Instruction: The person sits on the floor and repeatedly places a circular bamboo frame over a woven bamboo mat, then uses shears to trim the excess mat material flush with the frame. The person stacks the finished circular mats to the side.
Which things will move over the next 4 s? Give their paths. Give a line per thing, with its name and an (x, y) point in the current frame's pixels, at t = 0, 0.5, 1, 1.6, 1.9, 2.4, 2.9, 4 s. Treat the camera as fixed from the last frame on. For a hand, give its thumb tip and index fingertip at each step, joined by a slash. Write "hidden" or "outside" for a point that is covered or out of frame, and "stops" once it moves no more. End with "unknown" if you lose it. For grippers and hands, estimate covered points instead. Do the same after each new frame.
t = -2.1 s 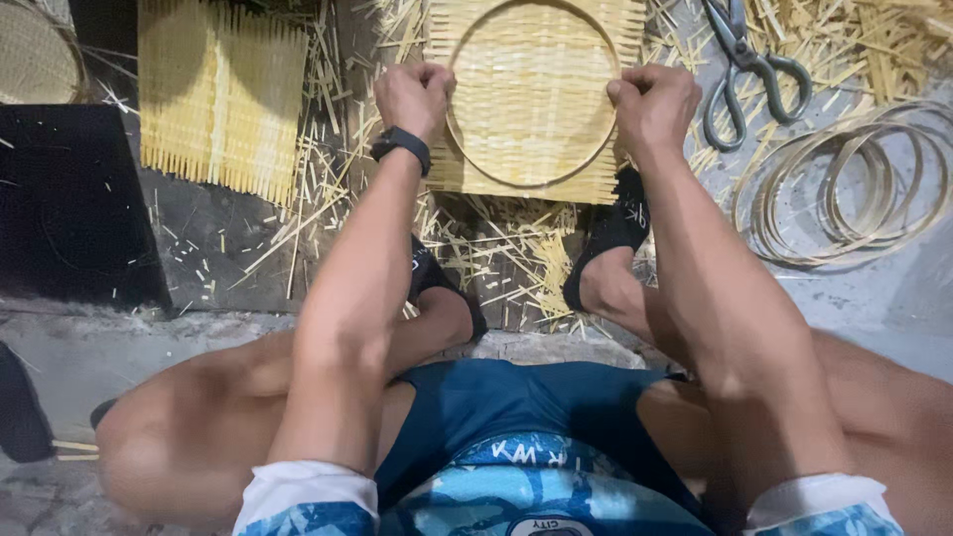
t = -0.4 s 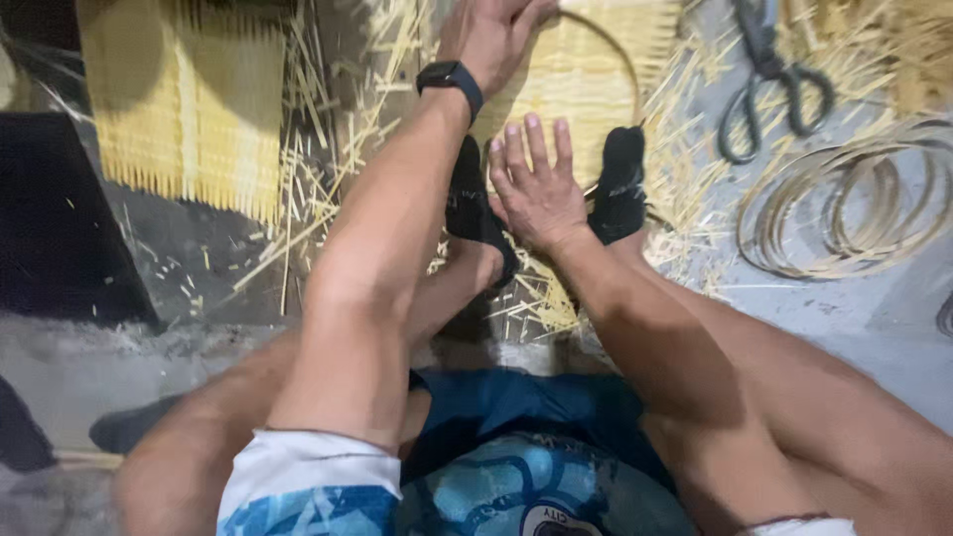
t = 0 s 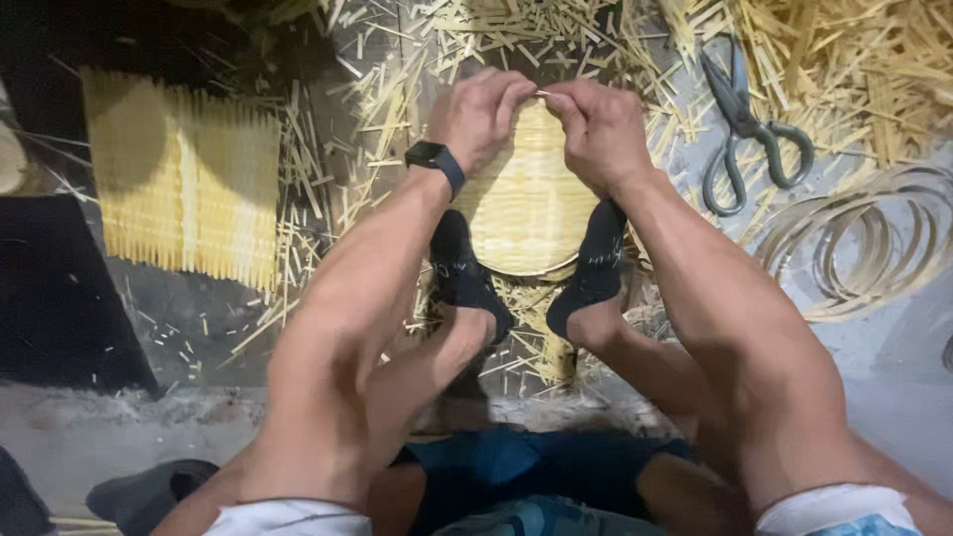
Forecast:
bamboo ring frame: (533, 183) (526, 181) (517, 185) (518, 171) (521, 184) (534, 188) (535, 182) (532, 197)
woven bamboo mat: (530, 185) (526, 180) (542, 164) (533, 155) (540, 171) (552, 186) (547, 183) (530, 194)
round wooden mold with handle: hidden hidden (517, 181) (518, 168) (523, 181) (534, 188) (535, 182) (532, 197)
large metal shears: (746, 130) (746, 130) (734, 109) (703, 158) (708, 205) (678, 201) (649, 171) (626, 151)
left hand: (524, 83)/(523, 83) (547, 129)/(511, 94) (487, 242)/(505, 213) (551, 199)/(502, 122) (552, 214)/(530, 122) (562, 233)/(551, 136) (557, 218)/(521, 144) (574, 218)/(530, 155)
right hand: (555, 95)/(552, 89) (718, 55)/(692, 60) (726, 186)/(739, 170) (687, 211)/(699, 203) (676, 234)/(691, 243) (664, 227)/(697, 203) (657, 193)/(683, 178) (640, 166)/(667, 147)

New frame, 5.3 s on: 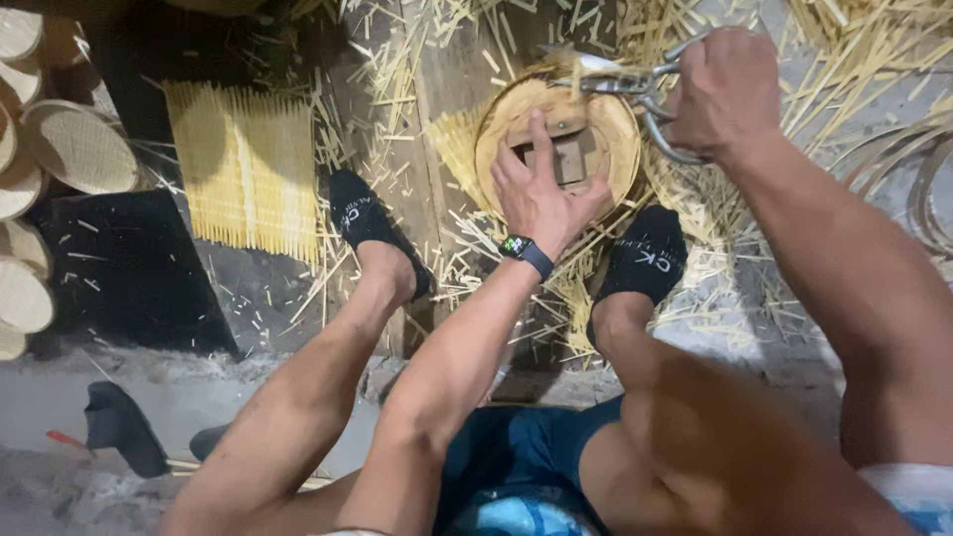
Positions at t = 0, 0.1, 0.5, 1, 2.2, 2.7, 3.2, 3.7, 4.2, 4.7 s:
bamboo ring frame: (558, 149) (557, 149) (558, 155) (555, 150) (559, 167) (552, 156) (555, 168) (551, 163) (558, 159) (560, 141)
round wooden mold with handle: (558, 150) (557, 152) (559, 155) (555, 150) (559, 168) (552, 157) (553, 174) (551, 168) (556, 161) (559, 144)
large metal shears: (643, 85) (670, 88) (668, 88) (657, 80) (641, 89) (783, 27) (834, 11) stops
left hand: (598, 182)/(539, 105) (591, 188)/(546, 103) (576, 212)/(576, 108) (606, 171)/(557, 102) (581, 212)/(597, 193) (597, 181)/(591, 158) (554, 75)/(540, 76) (483, 101)/(477, 103) (485, 165)/(486, 165) (518, 196)/(523, 191)
right hand: (684, 107)/(718, 76) (695, 99)/(720, 90) (687, 96)/(727, 75) (675, 107)/(720, 71) (680, 112)/(719, 72) (743, 75)/(809, 66) (617, 132)/(624, 129) (628, 162)/(650, 147) (629, 174)/(628, 172) (618, 183)/(622, 189)

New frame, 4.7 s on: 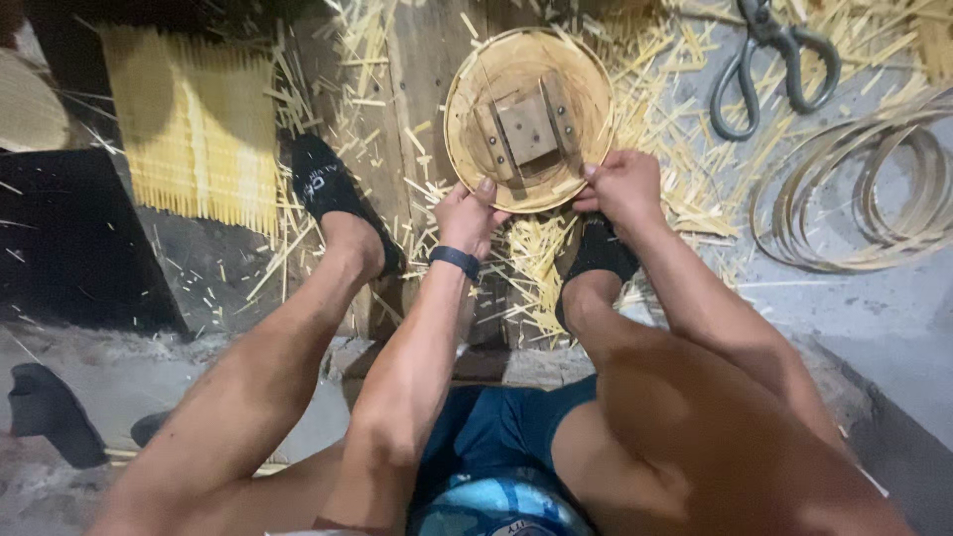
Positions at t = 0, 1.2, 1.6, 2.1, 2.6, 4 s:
bamboo ring frame: (530, 121) (464, 96) (579, 13) hidden hidden hidden
woven bamboo mat: hidden (464, 96) (579, 13) hidden hidden hidden
round wooden mold with handle: (529, 124) (726, 102) (727, 83) (717, 88) (716, 86) (547, 68)
woven bamboo mat: (197, 127) (197, 127) (197, 127) hidden hidden (139, 106)
left hand: (488, 175)/(492, 170) (509, 95)/(491, 86) (504, 120)/(538, 92) outside outside (198, 111)/(200, 106)
right hand: (584, 166)/(588, 172) (686, 101)/(764, 58) (676, 94)/(758, 50) (679, 88)/(758, 44) (677, 87)/(757, 42) (620, 126)/(606, 144)

